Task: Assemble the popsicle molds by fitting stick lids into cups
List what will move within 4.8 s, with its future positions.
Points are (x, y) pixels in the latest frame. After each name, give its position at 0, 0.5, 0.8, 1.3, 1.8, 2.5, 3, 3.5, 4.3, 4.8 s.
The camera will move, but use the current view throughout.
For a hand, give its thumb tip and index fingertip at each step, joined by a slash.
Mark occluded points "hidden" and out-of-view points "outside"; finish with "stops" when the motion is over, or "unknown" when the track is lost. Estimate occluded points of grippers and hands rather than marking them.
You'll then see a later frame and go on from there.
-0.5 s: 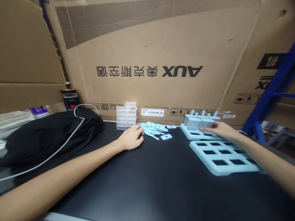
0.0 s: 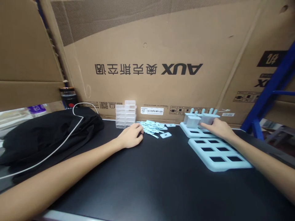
translucent popsicle cup: (207, 122) (198, 118) (177, 123) (170, 123) (150, 119) (119, 95) (121, 103) stops
light blue slotted lid: (209, 115) (194, 115) hidden hidden hidden hidden hidden hidden hidden hidden
light blue popsicle stick: (211, 111) (188, 114) hidden hidden hidden hidden hidden hidden hidden hidden
left hand: (141, 135)/(142, 134) (141, 135)/(142, 134) (141, 135)/(142, 134) (142, 134)/(143, 133) (148, 123)/(150, 114) (117, 99)/(116, 98) (122, 106)/(121, 103) (119, 103)/(119, 103) (122, 110)/(120, 111) (145, 140)/(144, 141)
right hand: (199, 122)/(208, 127) (196, 123)/(197, 118) (174, 129)/(178, 121) (167, 127)/(172, 121) (151, 124)/(149, 117) (160, 112)/(163, 110) (151, 118)/(152, 114) (138, 118)/(135, 114) (204, 108)/(207, 105) unknown

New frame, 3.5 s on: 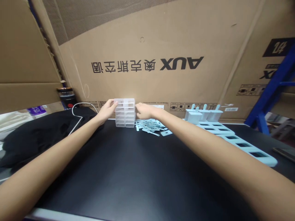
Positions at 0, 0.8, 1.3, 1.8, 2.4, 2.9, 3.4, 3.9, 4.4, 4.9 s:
translucent popsicle cup: (215, 116) (215, 116) (215, 116) (215, 116) (214, 116) (214, 116) (215, 114) (227, 103) (176, 108) (165, 116)
light blue slotted lid: (217, 111) (217, 111) (217, 111) (216, 111) (215, 110) (214, 111) (217, 109) (231, 95) hidden hidden
light blue popsicle stick: (218, 107) (218, 107) (218, 107) (217, 107) (216, 107) (216, 108) (219, 105) (234, 89) (166, 118) hidden
left hand: (118, 102)/(119, 102) (121, 108)/(119, 109) (146, 138)/(145, 139) stops
right hand: (137, 116)/(135, 112) (206, 103)/(209, 100) unknown

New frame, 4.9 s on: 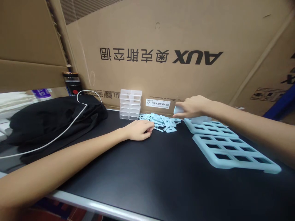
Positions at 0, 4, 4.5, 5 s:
translucent popsicle cup: (178, 111) (135, 88) stops
left hand: (148, 133)/(148, 132) (117, 95)/(116, 94) (156, 137)/(157, 139) (155, 136)/(160, 136)
right hand: (173, 116)/(178, 108) (193, 94)/(194, 87) (207, 108)/(209, 113) (202, 117)/(205, 116)

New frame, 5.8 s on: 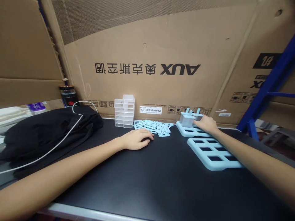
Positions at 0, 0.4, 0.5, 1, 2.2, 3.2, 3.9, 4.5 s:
translucent popsicle cup: (197, 120) (197, 119) (197, 119) (197, 119) (211, 105) (170, 125) (171, 129) (172, 130)
light blue slotted lid: (197, 115) (197, 115) (197, 115) (198, 114) (215, 96) hidden (167, 128) (167, 130)
light blue popsicle stick: (198, 111) (198, 111) (198, 111) (198, 111) (217, 90) hidden hidden (175, 140)

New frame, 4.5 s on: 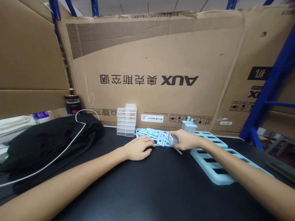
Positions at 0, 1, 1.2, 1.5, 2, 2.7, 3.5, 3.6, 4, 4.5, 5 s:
translucent popsicle cup: (174, 139) (162, 134) (165, 135) (172, 136) (170, 136) (139, 102) (121, 106) stops
light blue slotted lid: (170, 139) (154, 131) (147, 130) (154, 151) (152, 144) (150, 144) stops
left hand: (151, 150)/(156, 148) (157, 137)/(160, 135) (151, 132)/(154, 130) (151, 152)/(152, 150) (151, 144)/(151, 141) (135, 109)/(134, 107) (118, 106)/(120, 106) (119, 106)/(121, 107) (119, 107)/(121, 107) (120, 107)/(119, 101) (150, 150)/(154, 147)
right hand: (177, 145)/(171, 142) (164, 138)/(167, 138) (168, 141)/(173, 140) (174, 141)/(179, 141) (174, 142)/(178, 142) (173, 141)/(170, 130) (193, 137)/(196, 137) (192, 136)/(196, 137) (192, 132)/(194, 131) (183, 129)/(192, 128) (183, 130)/(190, 131)

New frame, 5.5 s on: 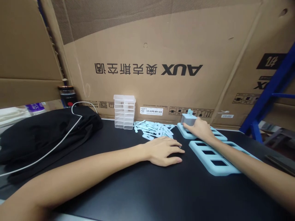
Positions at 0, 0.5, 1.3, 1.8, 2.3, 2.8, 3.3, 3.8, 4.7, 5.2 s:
translucent popsicle cup: (189, 122) (186, 119) (168, 123) (171, 120) (163, 115) (130, 78) (123, 91) (124, 95) (122, 95) (121, 95)
light blue popsicle stick: (191, 113) (188, 108) (178, 130) (172, 143) stops
left hand: (182, 161)/(185, 153) (171, 154)/(169, 153) (168, 148)/(170, 142) (168, 143)/(169, 136) (160, 118)/(162, 115) (125, 81)/(125, 81) (120, 92)/(119, 92) (123, 92)/(122, 90) (122, 91)/(121, 91) (118, 112)/(115, 111)
right hand: (184, 122)/(194, 121) (182, 121)/(187, 116) (164, 127)/(169, 120) (168, 122)/(170, 119) (165, 118)/(165, 114) (193, 128)/(191, 123) (207, 121)/(207, 121) (213, 122)/(216, 126) (180, 119)/(191, 125) (181, 120)/(191, 125)

